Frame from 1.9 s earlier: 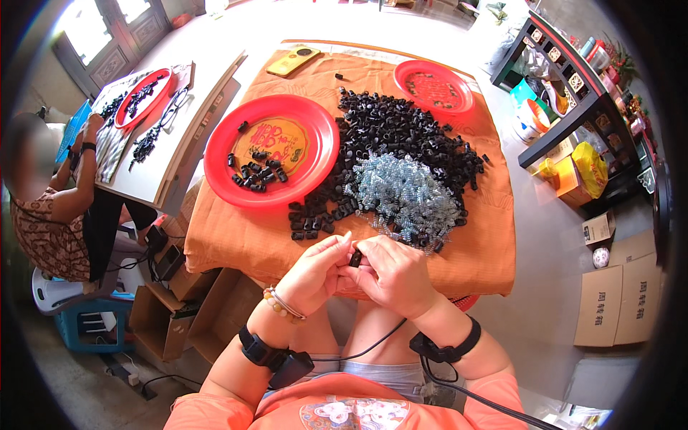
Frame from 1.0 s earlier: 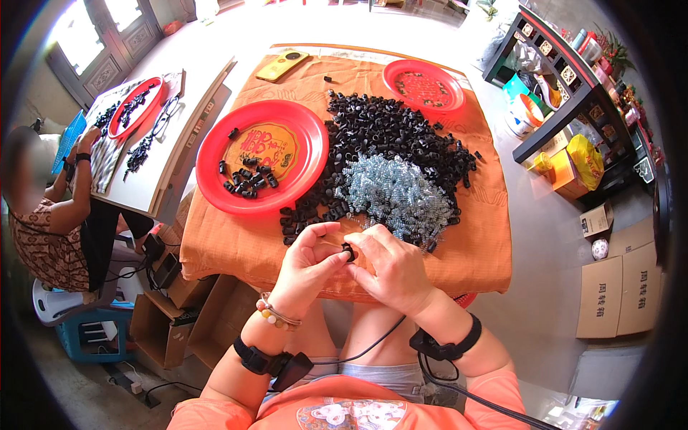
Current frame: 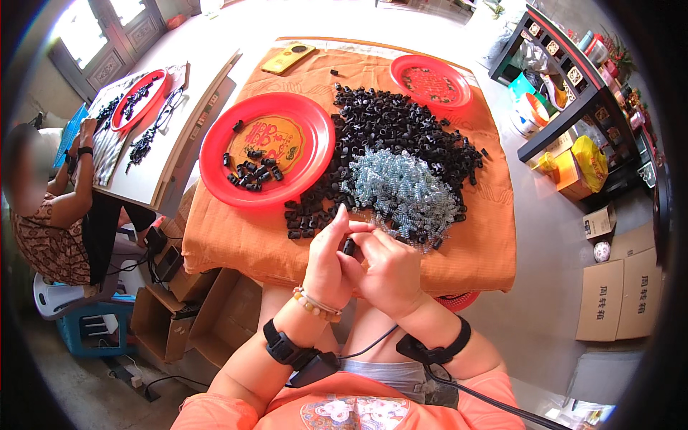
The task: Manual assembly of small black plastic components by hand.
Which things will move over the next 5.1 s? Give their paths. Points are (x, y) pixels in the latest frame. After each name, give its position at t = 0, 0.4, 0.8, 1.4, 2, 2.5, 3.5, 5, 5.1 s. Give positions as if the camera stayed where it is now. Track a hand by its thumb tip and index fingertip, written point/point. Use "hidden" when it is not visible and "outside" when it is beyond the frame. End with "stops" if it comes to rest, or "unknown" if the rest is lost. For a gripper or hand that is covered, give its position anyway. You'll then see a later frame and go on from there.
small black plastic component: (349, 246) (348, 247) (362, 229) hidden hidden hidden hidden hidden hidden
left hand: (336, 209)/(367, 226) (322, 206)/(358, 228) (347, 222)/(355, 222) (261, 180)/(266, 173) (332, 219)/(327, 205) (330, 222)/(331, 211) (360, 262)/(361, 253) (362, 261)/(359, 248) (362, 259)/(359, 246)
right hand: (342, 256)/(356, 239) (339, 255)/(354, 241) (351, 241)/(364, 207) (395, 242)/(397, 239) (398, 254)/(398, 249) (403, 251)/(401, 232) (367, 256)/(374, 242) (399, 228)/(398, 228) (399, 230)/(398, 229)

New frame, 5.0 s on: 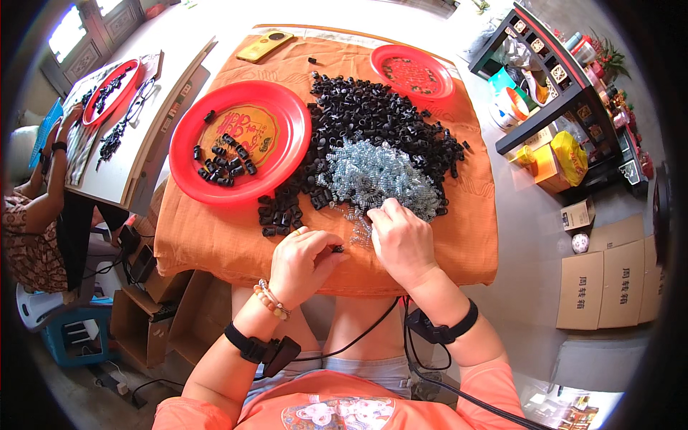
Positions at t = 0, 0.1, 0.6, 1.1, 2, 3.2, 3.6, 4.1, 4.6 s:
small black plastic component: (337, 248) (337, 248) (333, 244) (335, 241) (291, 231) (308, 242) (308, 240) (317, 247) (320, 257)
left hand: (341, 258)/(337, 244) (341, 256)/(337, 242) (337, 251)/(331, 243) (339, 249)/(332, 234) (284, 231)/(284, 219) (309, 252)/(309, 233) (307, 253)/(299, 234) (312, 256)/(304, 236) (314, 247)/(322, 252)
right hand: (378, 223)/(377, 222) (378, 225)/(378, 224) (372, 219)/(371, 210) (355, 237)/(350, 232) (315, 237)/(316, 234) (317, 236)/(318, 231) (322, 241)/(318, 232) (315, 270)/(321, 235) (310, 273)/(323, 239)

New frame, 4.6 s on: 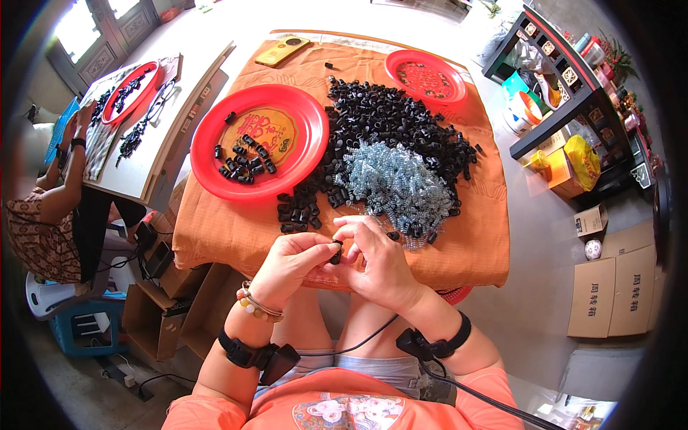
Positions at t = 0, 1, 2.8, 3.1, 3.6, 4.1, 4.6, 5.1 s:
small black plastic component: (335, 253) (340, 268) (345, 251) (343, 244) (312, 209) hidden hidden hidden
left hand: (331, 243)/(338, 248) (338, 253)/(342, 261) (325, 239)/(331, 247) (335, 248)/(333, 244) (304, 214)/(300, 211) (245, 177)/(249, 166) (330, 215)/(331, 205) (326, 212)/(326, 201)
right hand: (326, 268)/(339, 235) (329, 280)/(356, 260) (329, 261)/(358, 255) (334, 256)/(356, 248) (355, 246)/(359, 208) (398, 233)/(398, 221) (389, 248)/(391, 243) (394, 250)/(394, 245)

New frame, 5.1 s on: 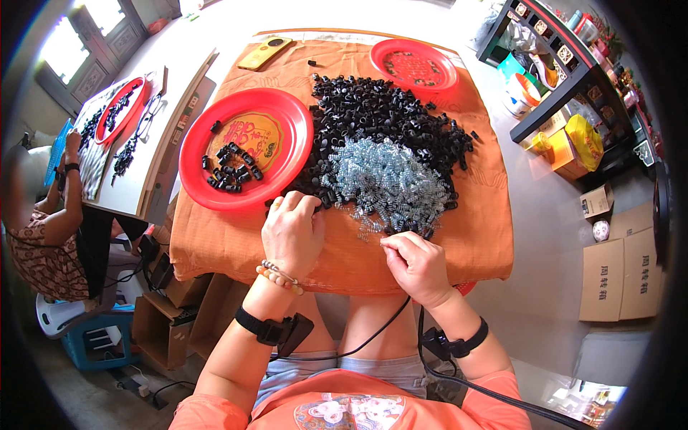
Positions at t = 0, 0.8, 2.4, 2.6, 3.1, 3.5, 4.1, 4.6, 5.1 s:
small black plastic component: hidden (339, 239) (346, 251) (345, 250) (344, 246) (345, 246) (344, 246) stops
left hand: (317, 214)/(316, 203) (338, 245)/(341, 230) (351, 257)/(347, 249) (351, 257)/(346, 247) (350, 251)/(345, 242) (349, 252)/(345, 239) unknown
right hand: (389, 249)/(389, 244) (389, 246)/(385, 239) (381, 218)/(382, 215) (376, 216)/(379, 213) (366, 228)/(366, 223) (371, 211)/(371, 206) (370, 209)/(377, 207) (371, 207)/(376, 206) (362, 229)/(367, 226)

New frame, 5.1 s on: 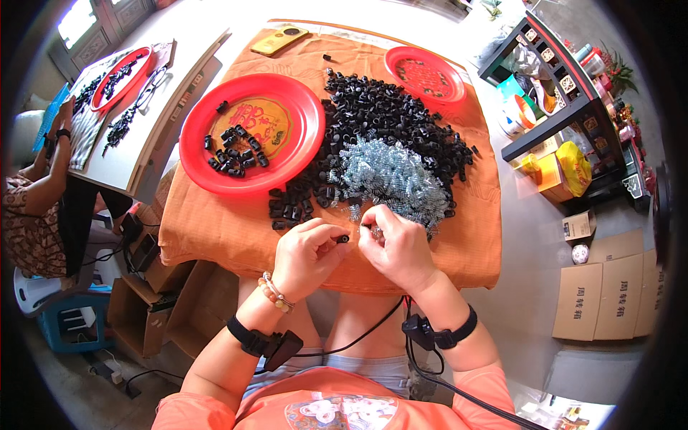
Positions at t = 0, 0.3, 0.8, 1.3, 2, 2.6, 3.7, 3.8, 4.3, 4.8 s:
small black plastic component: (342, 239) (338, 234) (335, 239) (339, 233) (341, 252) (346, 262) (328, 243) (327, 245) (323, 240) (346, 228)
left hand: (346, 248)/(342, 235) (339, 241)/(343, 228) (344, 246)/(345, 232) (340, 245)/(342, 236) (333, 243)/(341, 244) (341, 251)/(347, 258) (314, 205)/(346, 213) (313, 204)/(344, 219) (313, 200)/(336, 223) (312, 195)/(341, 203)
right hand: (365, 228)/(371, 225) (358, 238)/(360, 226) (342, 238)/(345, 228) (346, 258)/(338, 221) (339, 269)/(343, 233) (335, 270)/(357, 253) (314, 249)/(341, 236) (318, 248)/(339, 238) (336, 245)/(337, 241) (331, 235)/(356, 221)

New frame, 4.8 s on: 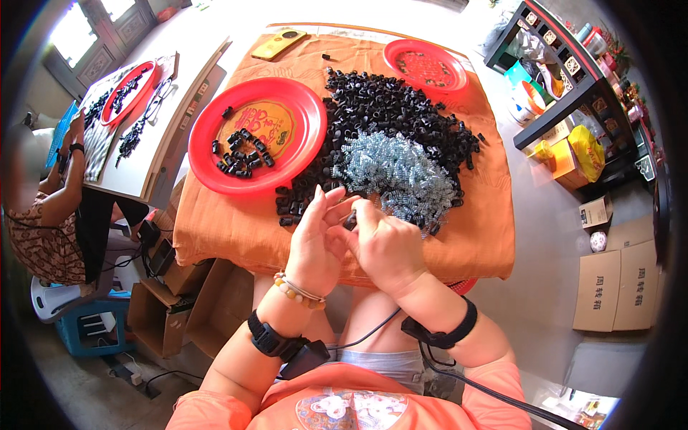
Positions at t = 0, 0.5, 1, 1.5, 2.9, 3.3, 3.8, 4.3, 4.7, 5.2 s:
small black plastic component: (350, 221) (360, 224) (359, 225) (361, 244) (338, 244) (340, 245) (347, 233) (355, 233) (319, 176) (275, 109)
left hand: (316, 191)/(345, 197) (357, 229)/(366, 221) (354, 228)/(363, 222) (355, 238)/(357, 235) (317, 192)/(353, 221) (318, 191)/(349, 225) (309, 191)/(349, 195) (330, 214)/(340, 222) (312, 197)/(311, 193) (296, 185)/(300, 182)
right hand: (336, 229)/(361, 214) (356, 236)/(363, 203) (350, 241)/(369, 217) (350, 254)/(371, 233) (329, 250)/(350, 238) (329, 252)/(348, 232) (331, 243)/(362, 229) (342, 238)/(370, 232) (355, 233)/(364, 200) (401, 234)/(402, 230)

